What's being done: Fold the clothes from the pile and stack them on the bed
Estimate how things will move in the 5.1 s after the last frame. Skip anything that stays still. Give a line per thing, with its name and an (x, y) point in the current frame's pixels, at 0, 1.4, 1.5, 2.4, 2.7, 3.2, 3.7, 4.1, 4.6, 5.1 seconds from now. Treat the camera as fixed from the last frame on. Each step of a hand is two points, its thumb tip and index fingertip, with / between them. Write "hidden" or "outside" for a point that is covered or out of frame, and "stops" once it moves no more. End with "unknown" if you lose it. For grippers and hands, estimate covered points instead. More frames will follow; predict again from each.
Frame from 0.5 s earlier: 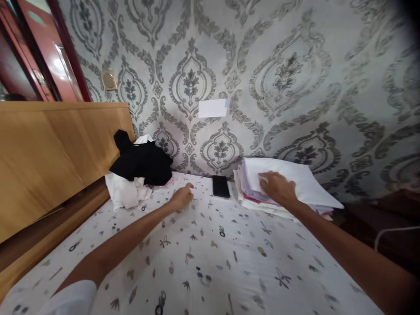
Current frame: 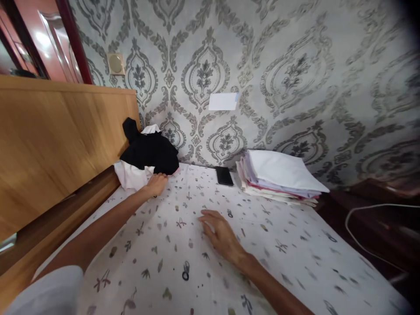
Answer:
pink polo shirt: hidden (182, 238) (178, 230) (195, 245) (193, 241) (198, 230) (208, 257) (209, 250) (208, 266) (220, 278)
left hand: (165, 184)/(167, 183) outside (227, 290)/(227, 304) (164, 192)/(162, 193) (156, 198)/(153, 192) (241, 264)/(239, 257) (190, 242)/(190, 235) (181, 204)/(180, 203) (193, 195)/(193, 193) (229, 243)/(230, 252)
right hand: (205, 224)/(198, 222) (192, 235)/(193, 215) (186, 246)/(186, 225) (213, 222)/(216, 224) (210, 221)/(214, 225) (236, 223)/(221, 230) (250, 246)/(248, 249) (271, 249)/(275, 246) (264, 265)/(260, 264) (248, 280)/(246, 274)

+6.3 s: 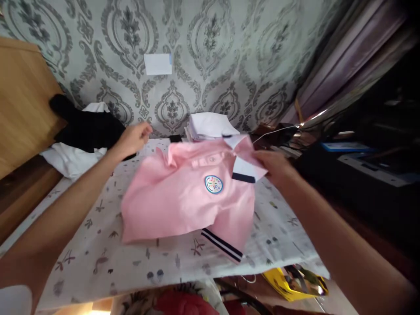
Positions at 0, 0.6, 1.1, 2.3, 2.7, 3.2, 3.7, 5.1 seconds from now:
pink polo shirt: (190, 194) (192, 203) (185, 191) (212, 157) (178, 167) (186, 151) (174, 203) (178, 205)
left hand: (147, 138)/(150, 135) (163, 171)/(162, 170) (142, 151)/(138, 151) (114, 137)/(108, 139) (87, 53)/(86, 62) unknown
right hand: (249, 155)/(251, 158) (213, 160)/(210, 158) (209, 148)/(207, 149) (325, 149)/(330, 156) (274, 65)/(292, 70) (284, 170)/(272, 160) (240, 238)/(230, 230) (219, 168)/(217, 167)

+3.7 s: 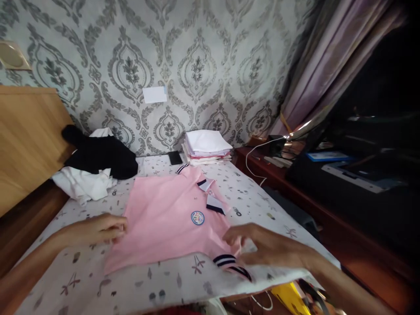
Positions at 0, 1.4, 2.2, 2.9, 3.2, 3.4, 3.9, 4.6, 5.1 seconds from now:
left hand: (124, 224)/(122, 230) (186, 164)/(187, 165) (152, 179)/(153, 173) (136, 173)/(138, 173) (136, 174)/(136, 176) (134, 173)/(132, 174) (131, 192)/(133, 192) (152, 182)/(147, 189) (137, 184)/(131, 189)
right hand: (233, 251)/(225, 243) (215, 182)/(214, 181) (194, 164)/(197, 164) (192, 163)/(195, 166) (190, 160)/(196, 163) (194, 158)/(198, 160) (211, 188)/(206, 186) (213, 175)/(211, 179) (211, 177)/(211, 176)

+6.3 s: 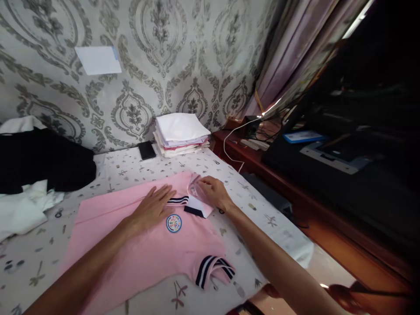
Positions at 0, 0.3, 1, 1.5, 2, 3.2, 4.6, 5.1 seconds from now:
pink polo shirt: (146, 236) (146, 234) (143, 238) (140, 240) (149, 235) (146, 236) (153, 235) (143, 216)
left hand: (175, 209)/(177, 192) (172, 202)/(178, 201) (168, 213)/(175, 206) (217, 303)/(229, 265) (198, 284)/(209, 288) (217, 241)/(224, 231) (64, 304)/(71, 303) (74, 238)/(73, 241)
right hand: (199, 182)/(197, 187) (195, 177)/(194, 185) (204, 181)/(195, 177) (212, 215)/(206, 206) (213, 198)/(210, 196) (210, 191)/(204, 190) (224, 275)/(210, 272) (180, 182)/(183, 178)

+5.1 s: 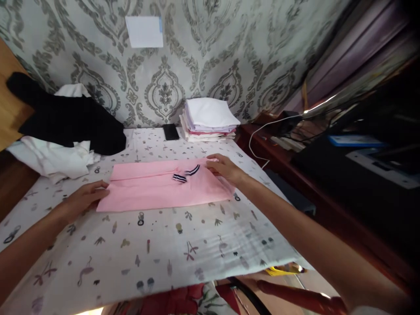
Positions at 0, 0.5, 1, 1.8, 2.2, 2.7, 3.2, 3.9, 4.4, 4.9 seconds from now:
pink polo shirt: (167, 186) (171, 185) (170, 187) (171, 186) (169, 185) (168, 186) (168, 182) (175, 183) (174, 183) (188, 183)
left hand: (114, 188)/(110, 192) (145, 179)/(143, 174) (199, 168)/(199, 167) (193, 169)/(194, 163) (196, 175)/(201, 172) (199, 186)/(202, 177) (187, 201)/(191, 184) (114, 168)/(115, 165) (119, 166)/(116, 164) (173, 158)/(172, 155)
right hand: (205, 163)/(207, 161) (228, 183)/(223, 174) (228, 199)/(227, 198) (232, 198)/(226, 195) (232, 197)/(226, 195) (234, 188)/(227, 186) (217, 186)/(212, 183) (122, 219)/(120, 215) (117, 204)/(112, 200) (173, 199)/(171, 193)

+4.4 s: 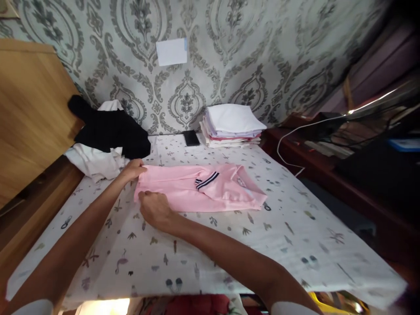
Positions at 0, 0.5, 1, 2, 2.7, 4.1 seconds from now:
pink polo shirt: (197, 188) (212, 188) (213, 188) (215, 187) (216, 188) (232, 183)
left hand: (146, 170)/(143, 168) (196, 163)/(195, 160) (196, 165)/(201, 163) (199, 167)/(202, 168) (173, 171)/(169, 166) (243, 171)/(235, 159)
right hand: (146, 204)/(141, 200) (198, 203)/(196, 197) (206, 206)/(201, 198) (212, 205)/(203, 190) (198, 178)/(193, 168) (257, 155)/(230, 154)

